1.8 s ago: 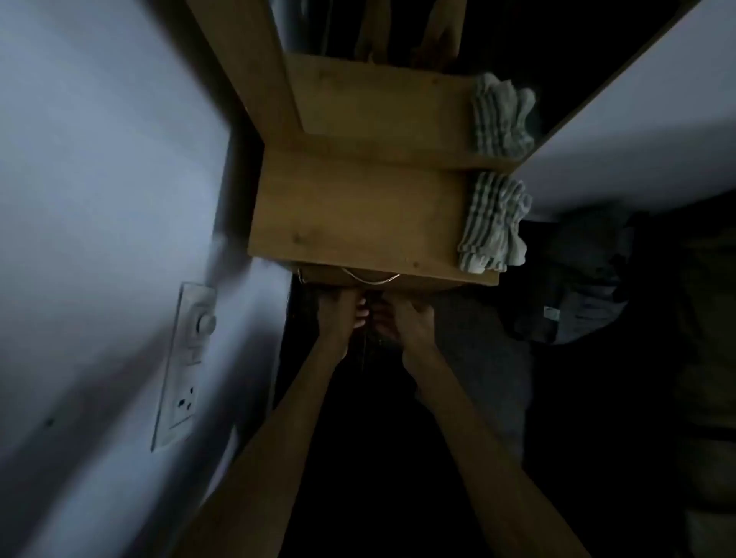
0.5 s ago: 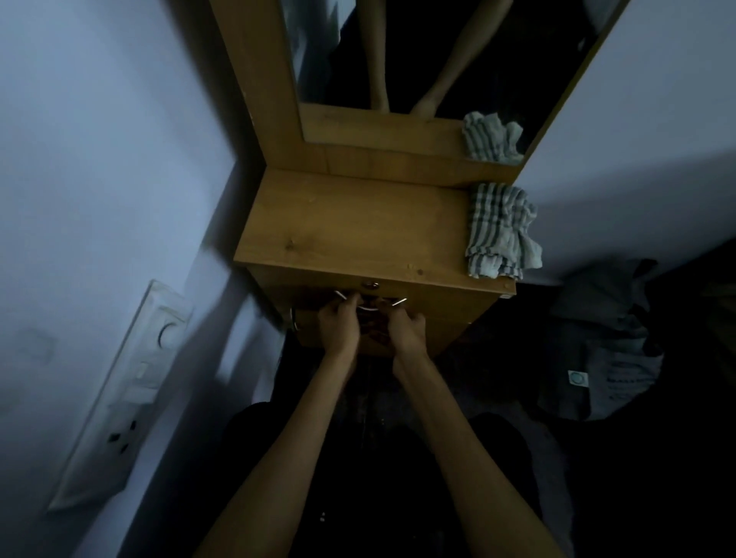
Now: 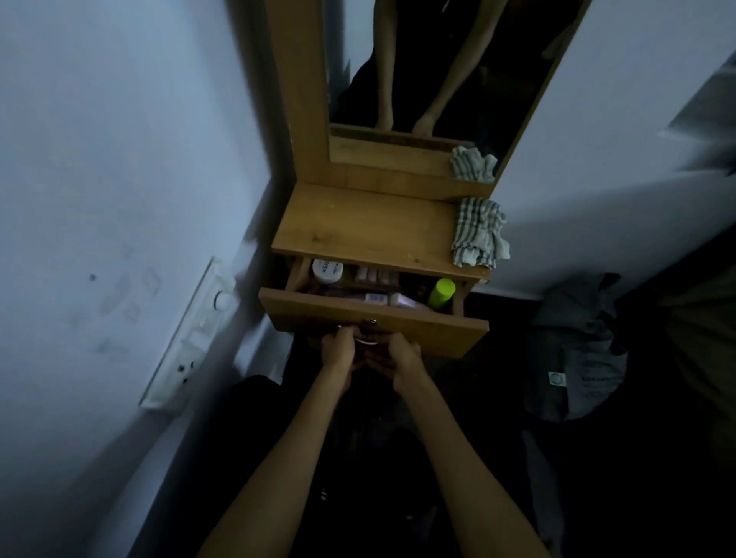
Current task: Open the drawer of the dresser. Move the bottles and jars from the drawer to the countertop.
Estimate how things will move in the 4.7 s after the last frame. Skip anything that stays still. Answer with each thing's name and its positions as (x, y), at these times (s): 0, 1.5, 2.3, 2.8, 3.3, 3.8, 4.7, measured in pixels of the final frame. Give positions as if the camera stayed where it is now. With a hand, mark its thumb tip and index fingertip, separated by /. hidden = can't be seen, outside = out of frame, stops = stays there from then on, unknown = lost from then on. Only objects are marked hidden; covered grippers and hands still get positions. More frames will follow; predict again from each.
wooden dresser drawer: (373, 308) (365, 356) (363, 361) (363, 353) stops
neon green bottle: (442, 293) (442, 293) (442, 293) (442, 293) (442, 293) (439, 366) (443, 352)
small red bottle: hidden (423, 367) (423, 367) (423, 367) (423, 367) (429, 359) (428, 344)
left hand: (357, 330)/(362, 332) (344, 410)/(347, 409) (345, 423)/(345, 425) (334, 390)/(345, 408) (364, 362)/(357, 362) (428, 366)/(428, 353) (435, 344)/(423, 337)
right hand: (379, 342)/(374, 338) (377, 424)/(364, 416) (361, 432)/(351, 444) (374, 418)/(362, 431) (450, 358)/(444, 363) (440, 374)/(452, 363) (444, 351)/(459, 339)

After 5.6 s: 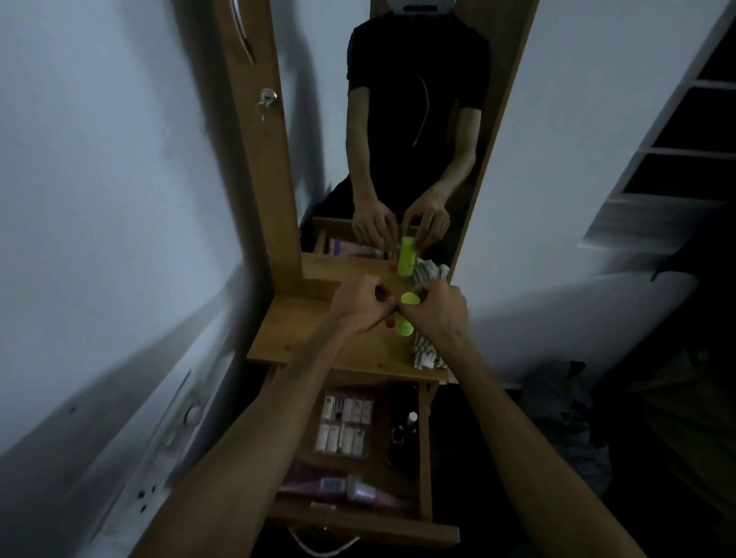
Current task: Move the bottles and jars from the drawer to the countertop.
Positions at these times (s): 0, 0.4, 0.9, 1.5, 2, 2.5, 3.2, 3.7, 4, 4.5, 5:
small red bottle: (390, 318) (394, 308) (388, 306) stops
small dark bottle with pale blue label: hidden hidden hidden hidden hidden (399, 447) (395, 450) (380, 403) (363, 345) (356, 300) (366, 300)
black cylindrical bottle: hidden hidden hidden hidden hidden (410, 449) (409, 452) (396, 397) (382, 345) (370, 299) (377, 297)
left hand: (397, 300)/(387, 298) (397, 291)/(392, 289) (394, 288)/(387, 284) (395, 351)/(388, 356) (390, 427)/(393, 428) (405, 453)/(400, 443) (401, 452)/(396, 447) (387, 395)/(378, 390) (366, 336)/(359, 332) (355, 287)/(356, 286) (370, 290)/(366, 287)
right hand: (399, 300)/(410, 307) (406, 293)/(415, 300) (401, 287)/(407, 294) (403, 350)/(402, 350) (404, 422)/(403, 417) (411, 458)/(415, 451) (409, 457)/(416, 453) (395, 401)/(410, 399) (383, 341)/(391, 335) (371, 293)/(377, 294) (379, 289)/(387, 289)

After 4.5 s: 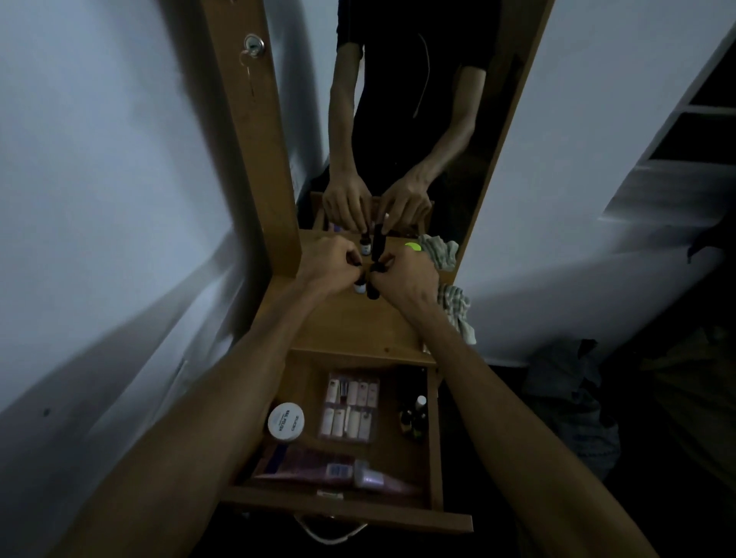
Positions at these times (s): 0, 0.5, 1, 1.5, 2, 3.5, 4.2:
small dark bottle with yellow label: (406, 421) (406, 421) (406, 421) (406, 421) (406, 421) (367, 379) (339, 282)
small dark bottle with green label: (417, 428) (417, 428) (417, 428) (417, 428) (417, 428) (386, 393) (359, 284)
left hand: (358, 268)/(360, 267) (374, 270)/(370, 268) (374, 270)/(370, 265) (367, 288)/(365, 286) (396, 389)/(399, 376) (363, 373)/(366, 365) (338, 275)/(339, 271)
right hand: (376, 275)/(382, 275) (384, 270)/(393, 269) (385, 271)/(394, 268) (389, 285)/(388, 281) (396, 380)/(405, 385) (386, 385)/(400, 389) (363, 273)/(370, 283)

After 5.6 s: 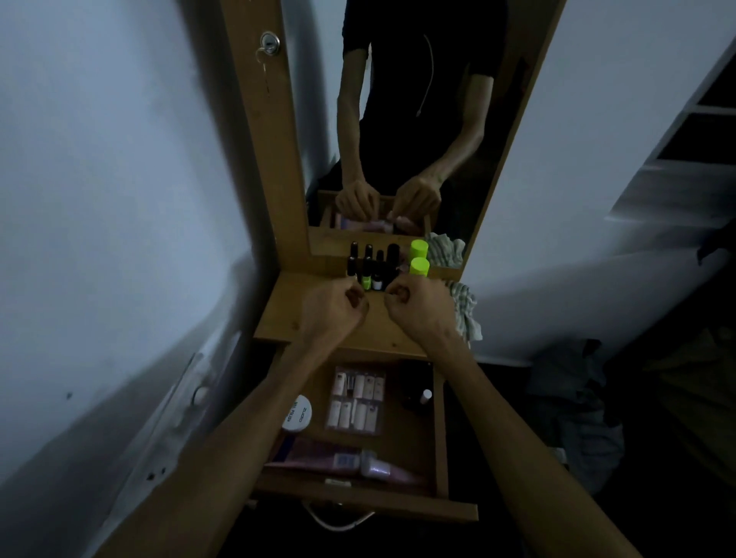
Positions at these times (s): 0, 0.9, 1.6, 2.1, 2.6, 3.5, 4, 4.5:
dark bottle with white cap: (424, 398) (431, 400) (430, 399) (427, 401) (374, 355) (336, 272) (339, 268) (340, 267)
glitter nail polish with black cap: (409, 397) (412, 397) (413, 395) (407, 399) (361, 349) (324, 272) (326, 268) (329, 267)
left hand: (367, 302)/(363, 294) (414, 400)/(411, 383) (422, 398)/(415, 384) (419, 401)/(403, 386) (371, 348)/(359, 336) (329, 271)/(321, 263) (328, 267)/(321, 256) (330, 266)/(324, 255)
right hand: (392, 296)/(389, 295) (432, 396)/(433, 394) (433, 394)/(433, 396) (429, 398)/(430, 396) (373, 348)/(380, 345) (337, 262)/(340, 267) (338, 260)/(345, 262) (341, 255)/(347, 260)

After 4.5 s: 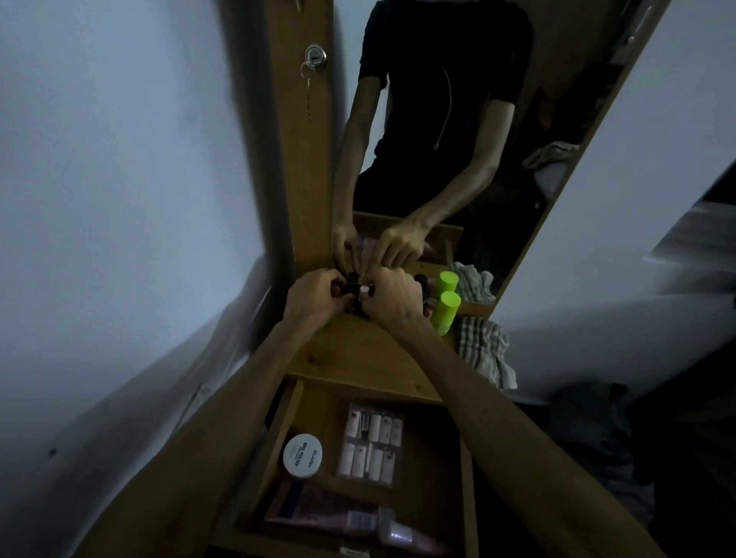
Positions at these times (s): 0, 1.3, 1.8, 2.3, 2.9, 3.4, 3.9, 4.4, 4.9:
glitter nail polish with black cap: hidden hidden (449, 426) (449, 429) (444, 439) (438, 441) (395, 401) (353, 343) (328, 298)
glitter nail polish with black cap: hidden hidden (430, 426) (427, 425) (420, 438) (414, 442) (375, 402) (335, 345) (314, 297)
left hand: (353, 295)/(346, 282) (432, 416)/(422, 415) (443, 439)/(438, 416) (442, 436)/(434, 418) (435, 447)/(427, 434) (431, 457)/(421, 434) (389, 415)/(378, 398) (346, 350)/(336, 337) (322, 304)/(316, 292)
right hand: (366, 285)/(372, 290) (436, 421)/(437, 421) (467, 443)/(468, 435) (459, 438)/(459, 433) (450, 446)/(450, 435) (436, 452)/(447, 444) (393, 412)/(407, 407) (348, 346)/(362, 336) (325, 297)/(337, 305)

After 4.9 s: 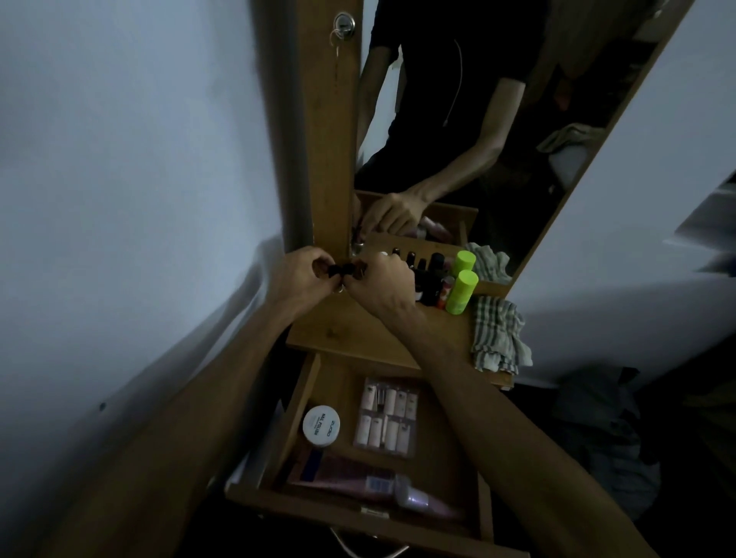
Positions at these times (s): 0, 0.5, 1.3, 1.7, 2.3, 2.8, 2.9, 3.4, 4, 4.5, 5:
small dark nail polish bottle: hidden hidden hidden hidden hidden hidden hidden (446, 392) (445, 396) (414, 384) (350, 309)
small bottle with shiny cap: hidden hidden hidden hidden hidden hidden hidden (468, 395) (468, 398) (449, 389) (376, 312)
left hand: (341, 280)/(335, 268) (346, 271)/(343, 258) (345, 273)/(339, 255) (354, 290)/(346, 286) (427, 398)/(424, 386) (451, 402)/(442, 373) (453, 401)/(444, 372) (456, 398)/(445, 378) (454, 404)/(449, 396) (427, 391)/(416, 382) (356, 317)/(358, 306)
right hand: (345, 273)/(357, 281) (356, 265)/(365, 271) (356, 264)/(363, 250) (369, 285)/(371, 288) (444, 399)/(444, 400) (475, 401)/(480, 389) (474, 401)/(478, 390) (470, 395)/(471, 394) (465, 402)/(472, 401) (442, 389)/(451, 391) (370, 309)/(378, 312)

